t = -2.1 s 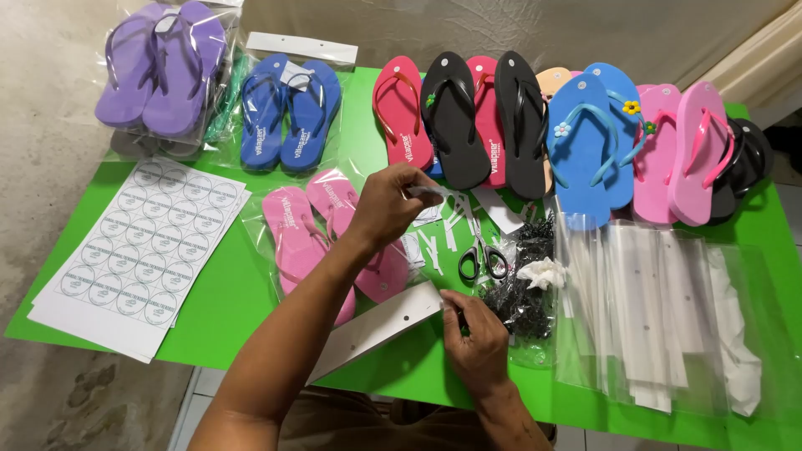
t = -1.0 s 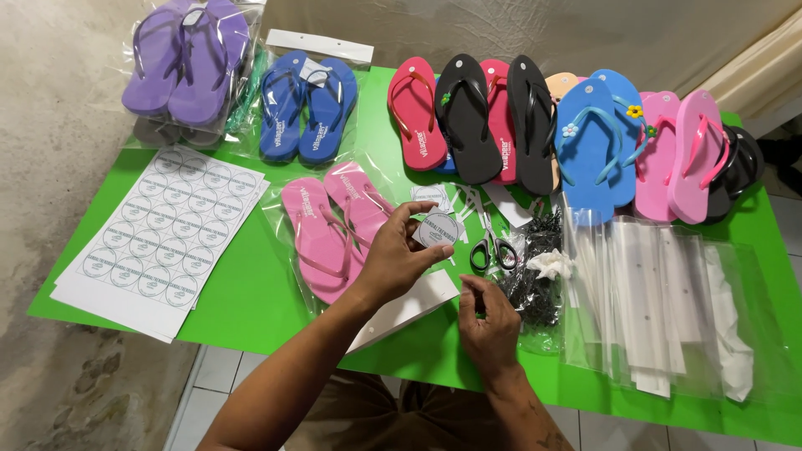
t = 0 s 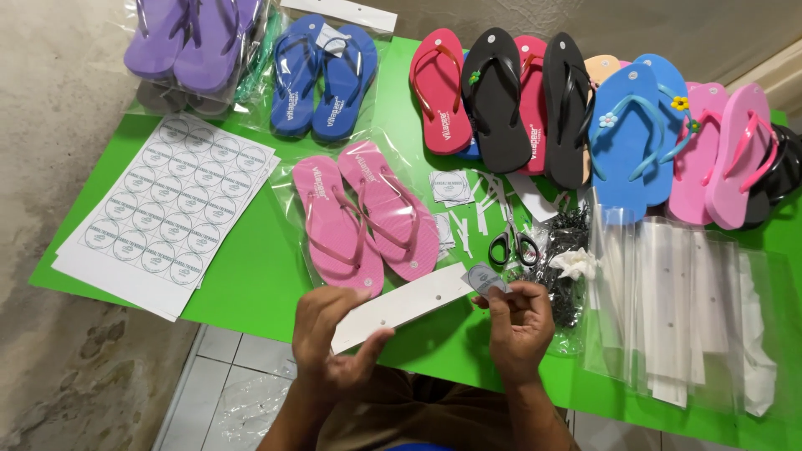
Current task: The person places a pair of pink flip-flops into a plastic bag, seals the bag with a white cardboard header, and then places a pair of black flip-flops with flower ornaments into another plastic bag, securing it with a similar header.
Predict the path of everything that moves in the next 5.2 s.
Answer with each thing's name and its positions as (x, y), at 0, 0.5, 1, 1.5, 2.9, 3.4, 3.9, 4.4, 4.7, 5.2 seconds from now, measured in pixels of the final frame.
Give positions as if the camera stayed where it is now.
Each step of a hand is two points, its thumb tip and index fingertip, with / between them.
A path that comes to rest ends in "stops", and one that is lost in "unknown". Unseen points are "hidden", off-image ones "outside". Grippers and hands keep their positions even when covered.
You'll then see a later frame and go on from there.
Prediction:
small square paper logo label: (486, 281) (427, 361) (406, 311) (386, 267) (383, 263) (383, 263) (383, 263) (381, 261) (379, 259) (379, 265)
left hand: (391, 330)/(364, 299) (378, 326)/(375, 310) (388, 324)/(382, 315) (389, 327)/(384, 322) (403, 363)/(391, 321) (381, 351)/(378, 327) (391, 326)/(394, 313) (383, 329)/(397, 321) (377, 336)/(385, 316) (359, 363)/(366, 337)
right hand: (493, 293)/(504, 291) (445, 368)/(449, 377) (420, 316)/(417, 322) (413, 293)/(408, 297) (415, 338)/(406, 304) (426, 339)/(431, 313) (435, 332)/(430, 318) (419, 294)/(412, 254) (418, 314)/(418, 273) (402, 340)/(407, 302)

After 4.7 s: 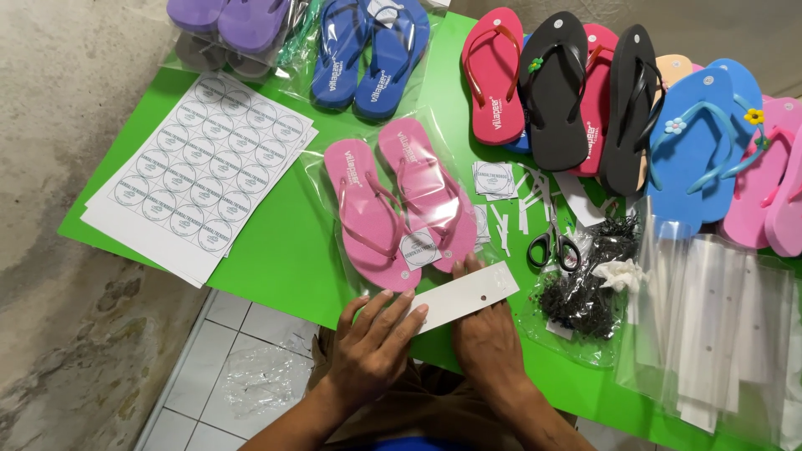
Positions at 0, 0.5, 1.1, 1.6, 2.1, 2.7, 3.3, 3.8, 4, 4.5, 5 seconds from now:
clear header bag with pink flip-flops: (399, 208) (400, 214) (412, 226) (410, 238) (393, 241) (408, 288) (411, 268) (419, 262) (426, 262) (433, 260) (436, 261)
small square paper logo label: (420, 248) (418, 254) (442, 262) (446, 271) (446, 264) (419, 228) (422, 212) (429, 208) (435, 210) (442, 207) (445, 207)
left hand: (412, 327)/(423, 308) (388, 351)/(398, 326) (410, 376)/(426, 356) (394, 147)/(358, 141) (352, 174)/(333, 179) (354, 368)/(350, 362) (399, 170)/(390, 153) (409, 157)/(400, 151) (411, 154)/(404, 154) (408, 144)/(406, 153) (423, 162)/(413, 154)
right hand: (452, 309)/(457, 267) (433, 333)/(443, 296) (488, 332)/(463, 340) (466, 332)/(462, 332) (490, 312)/(478, 305) (452, 179)/(454, 179) (455, 152)/(453, 159) (508, 165)/(509, 170) (504, 172)/(505, 180) (521, 169)/(514, 179) (490, 182)/(502, 176)

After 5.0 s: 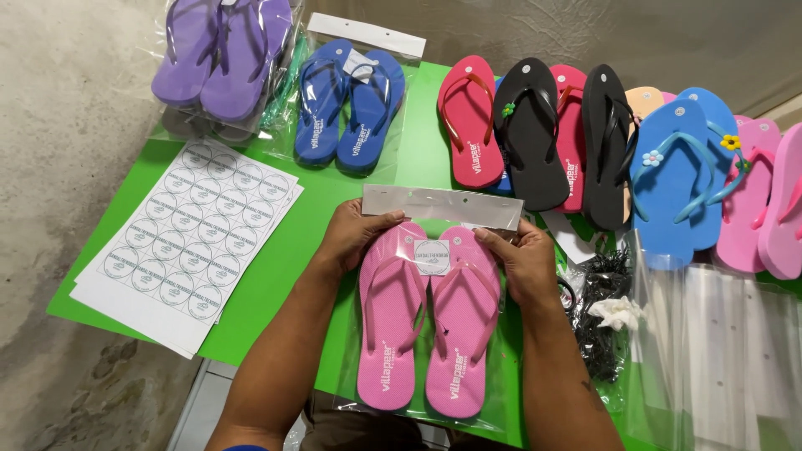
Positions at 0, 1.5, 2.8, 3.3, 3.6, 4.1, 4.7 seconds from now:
clear header bag with pink flip-flops: (427, 313) (426, 303) (418, 274) (431, 294) (436, 291) (433, 286) (427, 287)
small square paper logo label: (432, 257) (432, 251) (414, 222) (435, 243) (441, 240) (441, 235) (428, 237)
left hand: (407, 214)/(396, 207) (379, 185)/(390, 200) (350, 171)/(361, 177) (377, 176)/(386, 189) (377, 195)/(379, 220) (369, 220)/(386, 231) (368, 348)/(362, 304)
right hand: (474, 229)/(487, 221) (503, 207)/(492, 220) (507, 312)/(493, 325) (491, 227)/(486, 221) (499, 224)/(498, 210) (501, 224)/(498, 211) (493, 314)/(498, 266)

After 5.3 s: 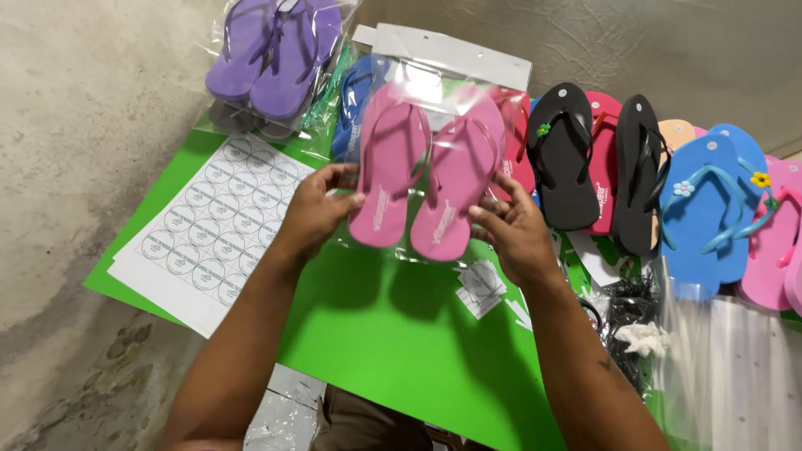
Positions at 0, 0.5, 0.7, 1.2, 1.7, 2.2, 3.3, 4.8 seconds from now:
clear header bag with pink flip-flops: (429, 163) (396, 95) (393, 96) (388, 100) stops
small square paper logo label: (439, 115) (406, 51) (402, 55) stops
small pile of cut paper labels: (481, 288) (481, 288) (481, 288) (481, 288) (479, 272) (498, 267) (524, 267) (521, 270)
left hand: (364, 200)/(357, 168) (335, 107)/(332, 78) (343, 111)/(347, 85) (409, 180)/(415, 158) (442, 225)/(443, 207) (438, 225)/(438, 216) stops
right hand: (472, 210)/(490, 171) (425, 129)/(445, 105) (417, 132)/(437, 110) (429, 150)/(454, 132) (445, 313)/(440, 286) (498, 286)/(486, 271) (458, 304)/(486, 259) (440, 336)/(446, 331)

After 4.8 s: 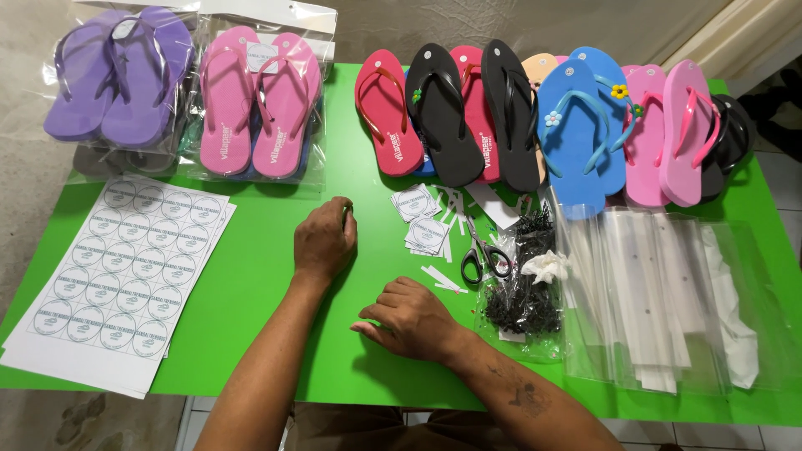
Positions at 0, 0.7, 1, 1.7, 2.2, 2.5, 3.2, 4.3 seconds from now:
black flip-flop with green flower: (444, 115) (444, 115) (444, 115) (439, 102) (443, 108) (448, 109) (346, 166) (421, 208)
black flip-flop with pink flower: (511, 115) (511, 115) (511, 115) (511, 115) (511, 115) (509, 118) (307, 221) (351, 233)
left hand: (347, 214)/(347, 206) (344, 215)/(346, 209) (347, 209)/(346, 200) (485, 121)/(449, 127) (484, 122)/(467, 116) (489, 115)/(474, 119) (340, 144)/(349, 136) (301, 246)/(319, 235)
right hand: (354, 325)/(363, 318) (355, 320)/(362, 319) (360, 302)/(369, 306) (402, 288)/(423, 308) (404, 288)/(428, 309) (388, 304)/(411, 315) (401, 262)/(416, 286) (440, 218)/(440, 211)

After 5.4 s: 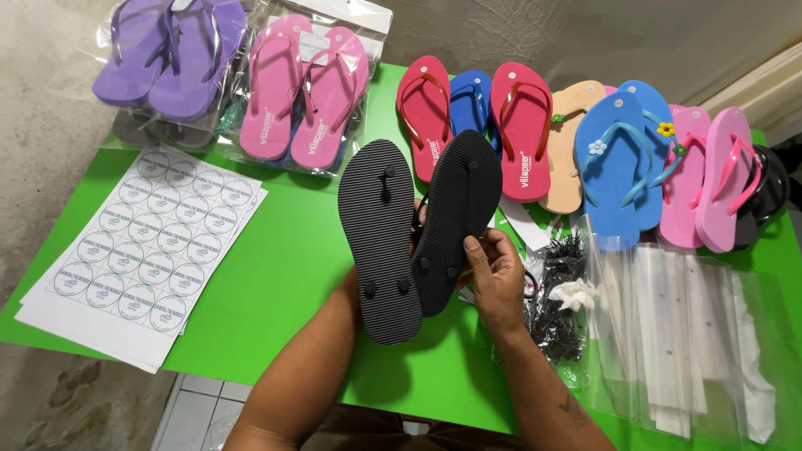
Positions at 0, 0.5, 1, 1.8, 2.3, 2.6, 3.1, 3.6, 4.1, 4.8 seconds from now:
black flip-flop with green flower: (455, 222) (458, 224) (455, 223) (488, 197) stops
black flip-flop with pink flower: (381, 238) (384, 242) (407, 247) (431, 240) (438, 261) (447, 269) (456, 287) (456, 312) (450, 299) (452, 307)
left hand: (345, 248)/(372, 241) (378, 221)/(412, 217) (392, 211)/(431, 210) (428, 225)/(420, 212) (419, 201)/(426, 213) (437, 214)/(443, 220) (460, 239)/(461, 238) (467, 241)/(475, 255) (431, 215)/(449, 222) (457, 251)/(460, 251)
right hand: (472, 241)/(471, 233) (462, 243)/(470, 242) (471, 240)/(492, 224) (457, 261)/(482, 222) (471, 252)/(478, 227) (494, 242)/(487, 228) (493, 234)/(480, 233) (494, 248)/(468, 224) (482, 244)/(485, 236) (468, 255)/(469, 241)

